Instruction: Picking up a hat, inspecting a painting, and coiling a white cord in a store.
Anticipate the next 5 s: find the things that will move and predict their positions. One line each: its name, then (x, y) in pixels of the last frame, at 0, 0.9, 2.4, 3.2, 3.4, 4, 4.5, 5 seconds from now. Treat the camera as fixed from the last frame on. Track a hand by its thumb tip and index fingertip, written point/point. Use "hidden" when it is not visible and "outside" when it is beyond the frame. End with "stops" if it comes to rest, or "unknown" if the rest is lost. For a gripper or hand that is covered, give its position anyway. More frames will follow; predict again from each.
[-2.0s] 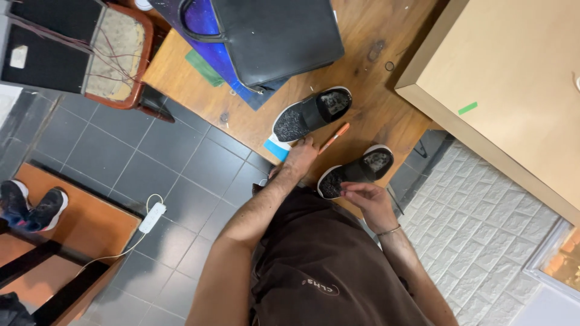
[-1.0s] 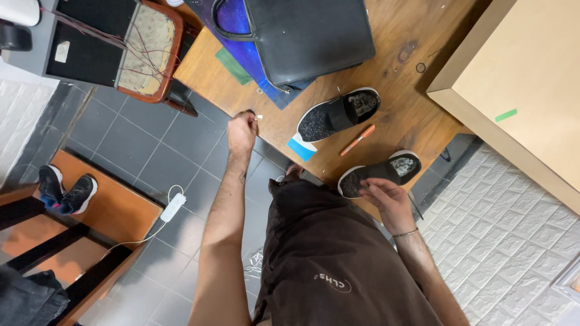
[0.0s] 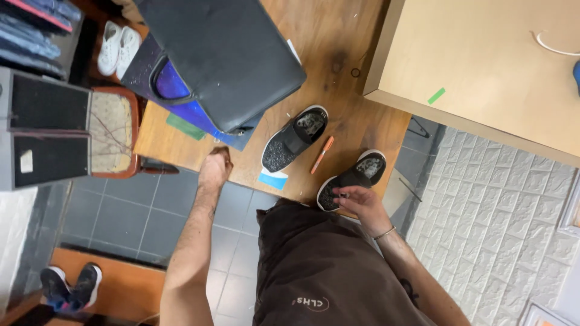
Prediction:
left hand: (229, 160)/(228, 159) (377, 258)/(376, 259) (347, 305)/(348, 309) (384, 322)/(395, 312) outside/(420, 313) (434, 253)/(436, 242) (411, 215)/(417, 203) (369, 178)/(369, 174)
right hand: (340, 200)/(340, 191) (383, 248)/(375, 243) (277, 324)/(273, 322) (378, 316)/(378, 304) (409, 298)/(391, 272) (476, 315)/(448, 274) (406, 245)/(405, 236) (351, 262)/(355, 254)

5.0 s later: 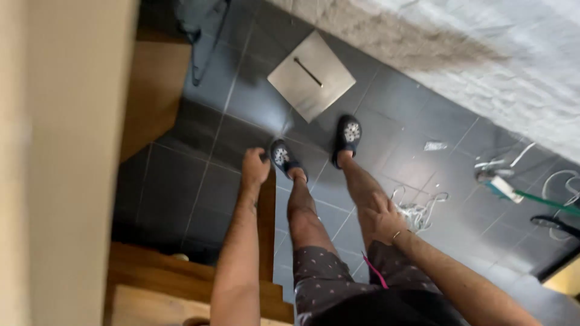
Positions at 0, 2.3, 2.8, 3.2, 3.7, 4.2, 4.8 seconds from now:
black clothes hanger: (207, 43) (245, 78) (247, 97) (250, 99) (270, 113) (302, 158) (318, 191)
left hand: (269, 158)/(266, 151) (252, 122)/(245, 117) (263, 130)/(248, 134) (276, 137)/(275, 141) (291, 149)/(292, 152) (305, 179)/(306, 191) (321, 232)/(301, 232)

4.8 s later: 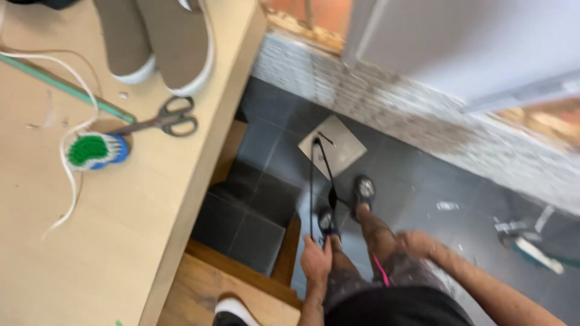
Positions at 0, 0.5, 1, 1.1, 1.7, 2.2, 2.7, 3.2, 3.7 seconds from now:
black clothes hanger: (324, 190) (363, 212) (447, 281) (448, 296) outside outside outside outside outside
left hand: (330, 238)/(315, 241) (328, 263)/(317, 257) outside outside outside outside outside outside outside
right hand: (395, 247)/(401, 246) (404, 266)/(420, 241) (492, 238)/(478, 237) (483, 252)/(468, 255) outside outside outside outside outside

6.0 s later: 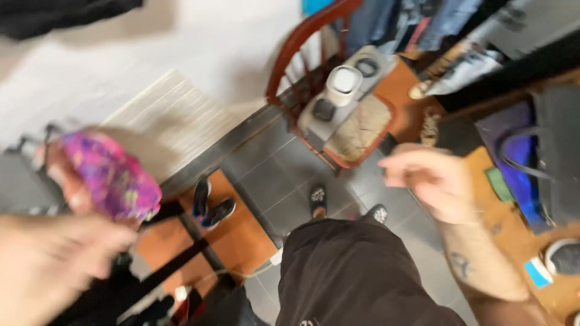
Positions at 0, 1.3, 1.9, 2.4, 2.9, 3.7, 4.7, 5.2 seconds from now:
left hand: (122, 224)/(131, 216) outside outside outside outside outside outside outside
right hand: (415, 185)/(386, 174) outside outside unknown

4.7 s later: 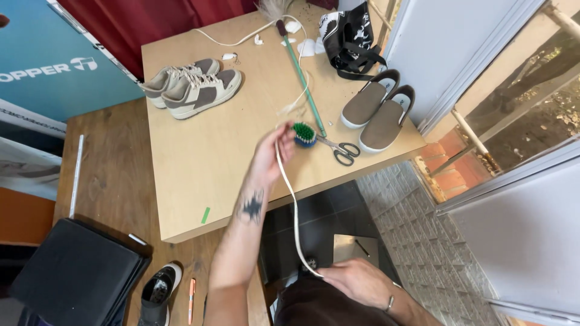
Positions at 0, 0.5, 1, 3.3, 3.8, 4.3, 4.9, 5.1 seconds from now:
long white cord: (283, 168) (314, 145) (293, 168) hidden hidden outside outside outside
left hand: (284, 129)/(292, 124) outside unknown
right hand: (324, 279)/(320, 274) (372, 311)/(378, 318) (386, 314)/(379, 308) unknown

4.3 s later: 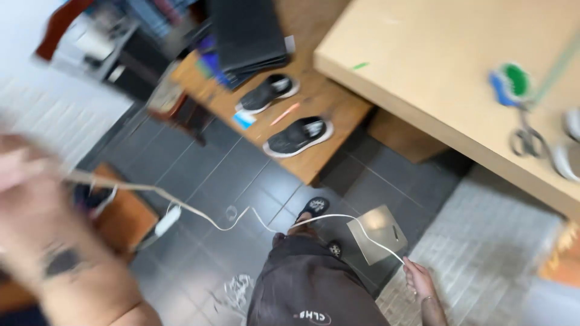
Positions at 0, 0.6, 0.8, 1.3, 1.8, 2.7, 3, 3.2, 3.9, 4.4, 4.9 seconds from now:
long white cord: (246, 210) (226, 253) (227, 256) (159, 266) (109, 313) (150, 272) (129, 281) (124, 241) (110, 229) (101, 238) (119, 245)
right hand: (402, 258)/(402, 266) (320, 244)/(323, 251) (291, 239)/(293, 247) (221, 246)/(231, 250) (193, 254)/(202, 258) (143, 257)/(161, 254) (127, 280)/(154, 279) (93, 255)/(116, 260) (87, 268)/(109, 258) (74, 279)/(95, 276) (85, 282)/(119, 283)

